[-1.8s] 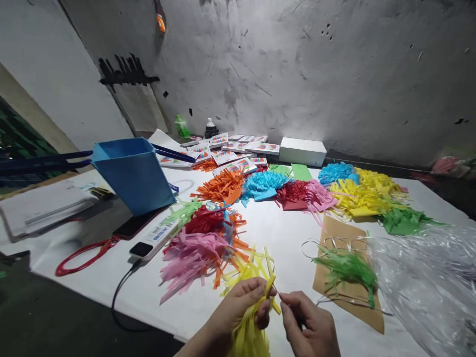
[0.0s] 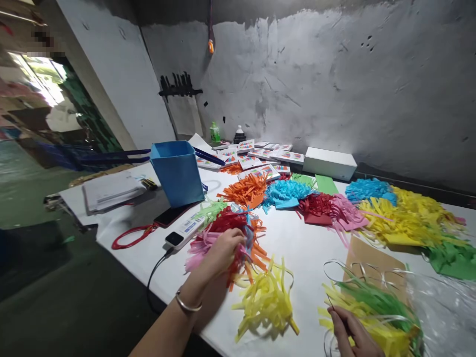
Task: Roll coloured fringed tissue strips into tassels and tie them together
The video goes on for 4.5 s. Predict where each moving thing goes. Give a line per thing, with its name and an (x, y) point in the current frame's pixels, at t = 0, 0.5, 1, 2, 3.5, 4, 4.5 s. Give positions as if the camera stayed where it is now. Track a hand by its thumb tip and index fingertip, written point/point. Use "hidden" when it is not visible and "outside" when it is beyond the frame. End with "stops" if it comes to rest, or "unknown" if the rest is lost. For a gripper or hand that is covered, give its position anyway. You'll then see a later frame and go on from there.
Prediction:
pink tissue tassel: (208, 248) (220, 262) (272, 328) (272, 307) (343, 305) stops
red tissue tassel: (227, 222) (227, 222) (227, 222) (227, 222) (227, 222) (234, 244) (274, 307)
yellow tissue tassel: (266, 300) (266, 300) (266, 300) (266, 300) (276, 303) (291, 296) (291, 296)
left hand: (236, 252)/(248, 252) (242, 254)/(247, 253) (286, 291)/(285, 290) (283, 304)/(287, 309) (286, 272)/(289, 277) (255, 226)/(256, 228) (293, 294)/(287, 290)

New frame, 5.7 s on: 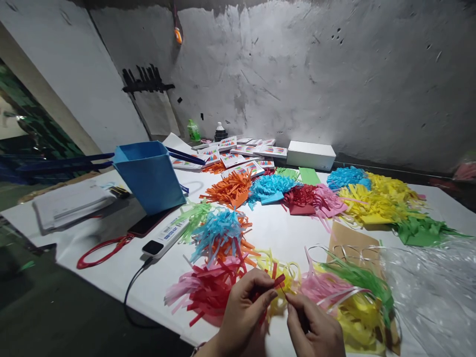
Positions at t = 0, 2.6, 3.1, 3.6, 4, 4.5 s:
red tissue tassel: (262, 296) (341, 282) stops
blue tissue tassel: (219, 229) hidden (228, 224) (243, 240) (264, 265) (282, 301)
needle with silver ribbon: (284, 292) hidden hidden (296, 277) (288, 265) (305, 284)

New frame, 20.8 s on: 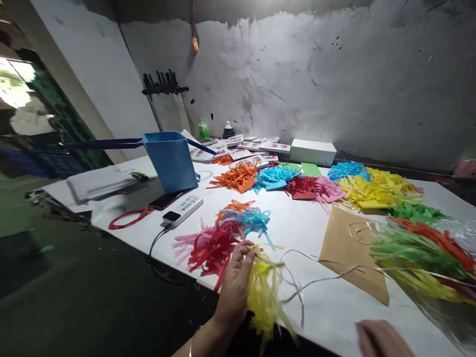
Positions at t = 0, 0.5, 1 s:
yellow tissue tassel: (263, 293) (274, 294) (261, 289)
needle with silver ribbon: (274, 264) (291, 295) (319, 284)
left hand: (259, 254)/(259, 255) (269, 277)/(273, 281) (281, 287)/(287, 276)

